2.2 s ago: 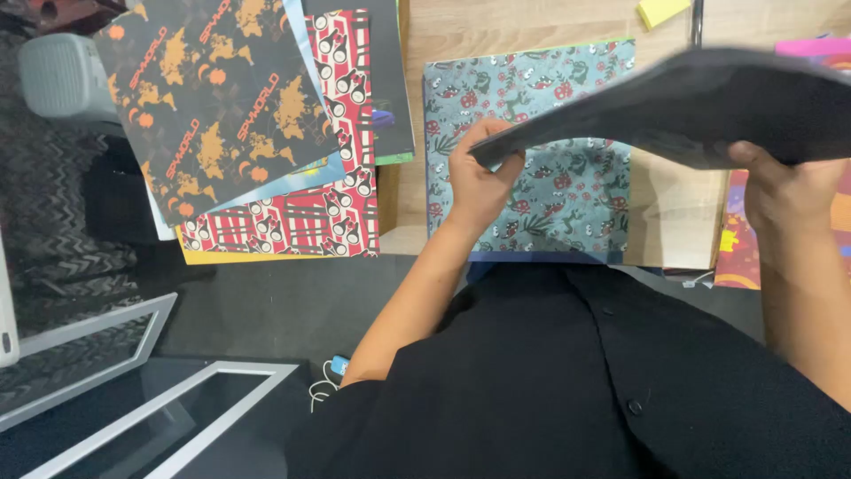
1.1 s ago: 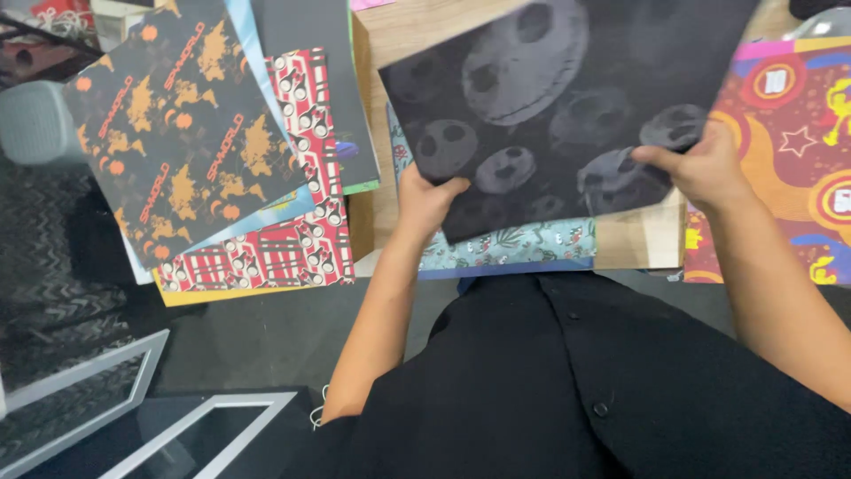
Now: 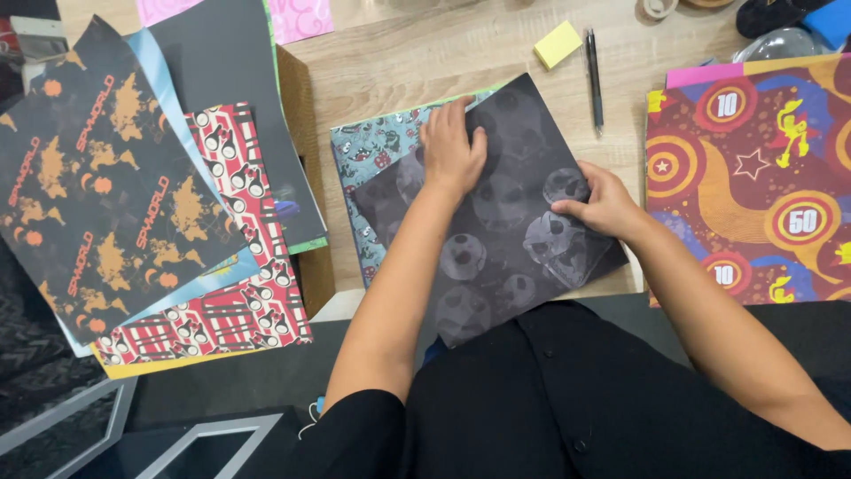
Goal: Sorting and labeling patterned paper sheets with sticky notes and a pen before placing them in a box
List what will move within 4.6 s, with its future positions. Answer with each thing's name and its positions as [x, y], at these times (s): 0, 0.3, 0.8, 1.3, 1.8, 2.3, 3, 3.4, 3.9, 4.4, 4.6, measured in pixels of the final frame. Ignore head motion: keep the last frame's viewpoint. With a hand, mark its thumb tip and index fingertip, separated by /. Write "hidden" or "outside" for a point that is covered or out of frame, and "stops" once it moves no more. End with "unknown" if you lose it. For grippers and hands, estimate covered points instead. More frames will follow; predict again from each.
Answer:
yellow sticky note pad: [557, 44] [557, 44] [536, 56] [537, 58] [533, 57] stops
single yellow sticky note: hidden hidden hidden hidden [528, 42] [547, 74] [525, 104] stops
left hand: [482, 133]/[470, 99] [479, 135]/[477, 110] [509, 124]/[526, 72] [515, 123]/[525, 67] [517, 124]/[532, 65] [499, 114]/[514, 91] [494, 114]/[497, 111] [494, 115]/[496, 110] [519, 97]/[508, 107] [506, 100]/[507, 98] [515, 99]/[517, 94]
right hand: [543, 205]/[548, 177] [585, 85]/[571, 83] [552, 59]/[539, 54] [554, 45]/[553, 49] [537, 31]/[540, 28] [552, 83]/[560, 72] [528, 90]/[525, 84] [531, 89]/[526, 82] [531, 90]/[531, 77] stops

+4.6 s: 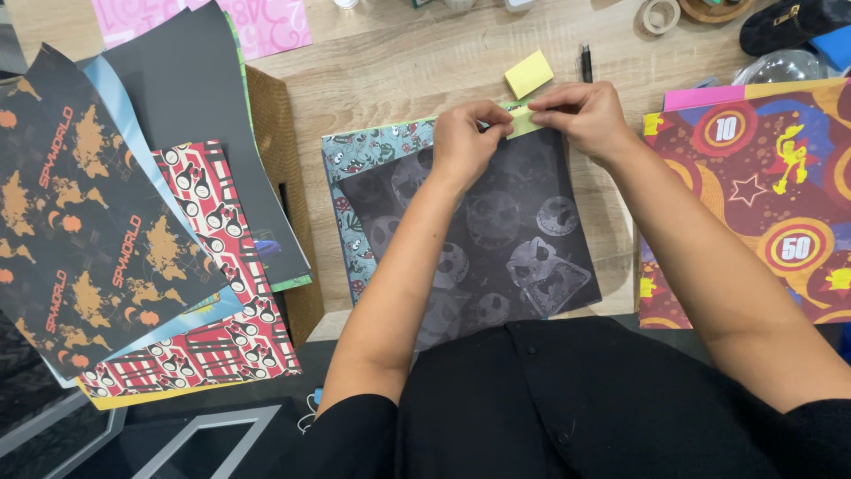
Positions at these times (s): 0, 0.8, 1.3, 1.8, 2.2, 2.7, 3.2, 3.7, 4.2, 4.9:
black skull-patterned paper bundle: [472, 232] [468, 239] [453, 247] [446, 244] [437, 246] stops
single yellow sticky note: [523, 121] [515, 131] [465, 130] stops
black pen: [586, 64] [586, 64] [583, 52] [589, 90] [532, 93] [539, 121] [511, 106] stops
left hand: [510, 127]/[512, 122] [500, 127]/[499, 136] [455, 143]/[433, 122] [477, 182]/[457, 142] [472, 183]/[456, 152] stops
right hand: [530, 118]/[532, 103] [523, 119]/[527, 123] [553, 82]/[564, 85] [595, 100]/[578, 82] [518, 97]/[518, 89] [493, 118]/[500, 112] [446, 117]/[471, 130] [461, 116]/[479, 130] stops

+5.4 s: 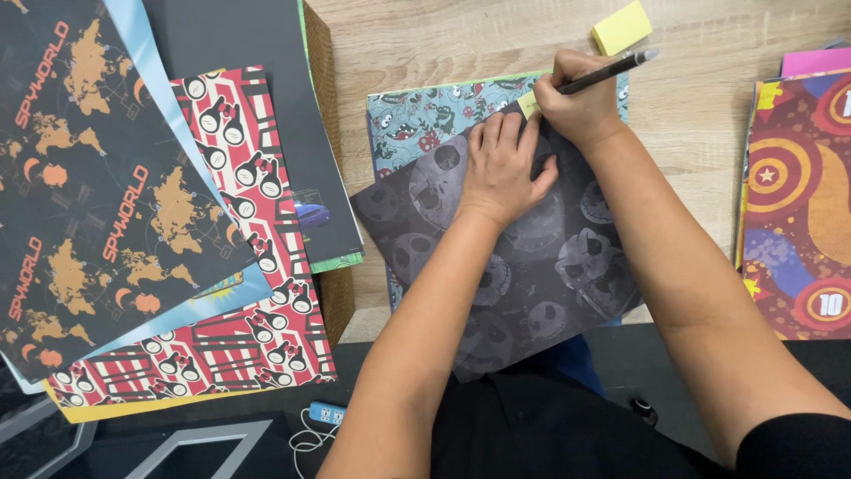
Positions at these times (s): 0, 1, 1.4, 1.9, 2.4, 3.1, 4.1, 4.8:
black pen: [601, 73] [602, 73] [602, 73] [608, 72] [610, 71] [611, 69] [614, 72] [682, 129]
right hand: [551, 78]/[571, 93] [554, 77]/[575, 92] [555, 74]/[573, 91] [559, 71]/[581, 87] [565, 75]/[584, 87] [568, 73]/[590, 86] [570, 68]/[593, 83] [601, 105]/[615, 104]

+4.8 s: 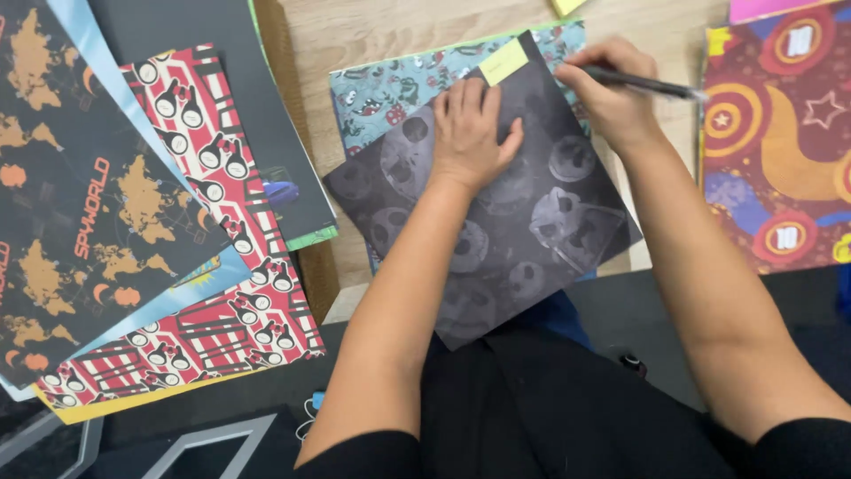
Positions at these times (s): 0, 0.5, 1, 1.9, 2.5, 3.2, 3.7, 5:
black pen: [636, 81] [691, 271] [646, 283] [617, 272] [620, 272] [631, 286] [644, 281] [547, 31]
left hand: [516, 121]/[493, 96] [559, 310]/[569, 272] [549, 277]/[557, 244] [524, 250]/[514, 184] [568, 294]/[561, 251] [565, 292]/[559, 252] [557, 278]/[570, 239] [510, 152]/[483, 83]
right hand: [558, 65]/[572, 62] [674, 229]/[672, 221] [594, 258]/[625, 229] [571, 250]/[593, 219] [567, 246]/[598, 219] [579, 247]/[602, 216] [599, 231]/[628, 207] [499, 44]/[521, 58]

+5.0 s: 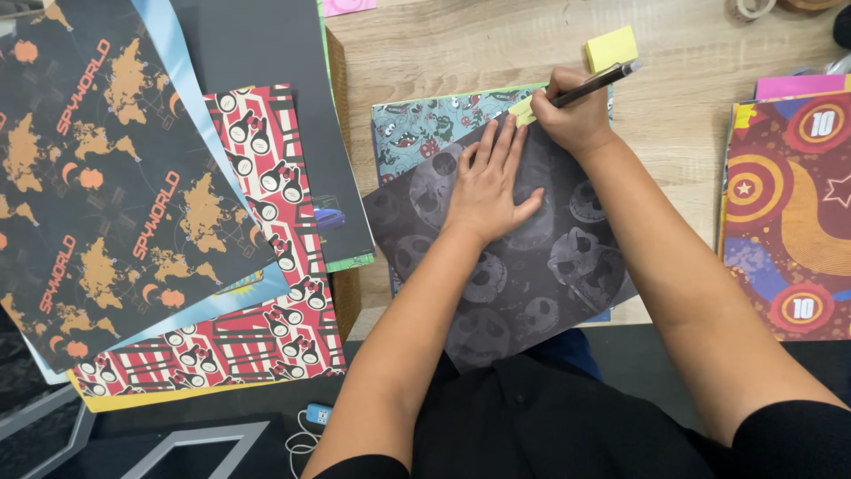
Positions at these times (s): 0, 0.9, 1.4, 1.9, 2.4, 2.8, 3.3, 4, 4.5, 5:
black skull-patterned paper bundle: [508, 232] [508, 232] [508, 232] [529, 244] [761, 215] [841, 202] [816, 246] outside outside outside
black pen: [588, 85] [591, 88] [683, 81] [833, 291] outside outside outside outside outside outside
maroon superhero-patterned paper stack: [798, 210] [798, 210] [798, 210] [798, 210] [798, 210] [798, 210] [811, 102] outside [785, 130] [779, 121]
left hand: [542, 191]/[523, 126] [542, 190]/[525, 125] [538, 178]/[499, 120] [546, 163]/[539, 148] [671, 172]/[650, 97] [649, 237]/[640, 190] outside outside outside outside
right hand: [541, 91]/[560, 107] [548, 91]/[567, 105] [558, 65]/[579, 81] [629, 232]/[666, 193] outside outside outside outside outside outside

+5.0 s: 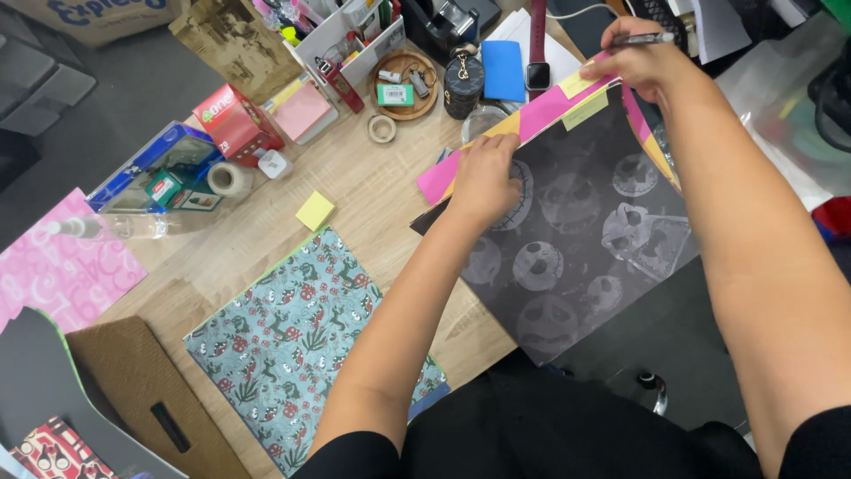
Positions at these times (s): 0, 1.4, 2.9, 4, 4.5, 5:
black skull-patterned paper bundle: [561, 224] [555, 212] [502, 227] [502, 227] [502, 227] hidden
black pen: [641, 40] [634, 73] [273, 367] [245, 423] stops
maroon superhero-patterned paper stack: [545, 117] [662, 160] hidden hidden hidden hidden
Spyworld map sheet with blue sheet: outside outside outside outside [37, 469] outside
left hand: [508, 184]/[517, 148] [518, 134]/[515, 125] [256, 446]/[243, 431] outside outside outside
right hand: [581, 71]/[603, 49] [584, 79]/[602, 65] [385, 219]/[369, 207] unknown

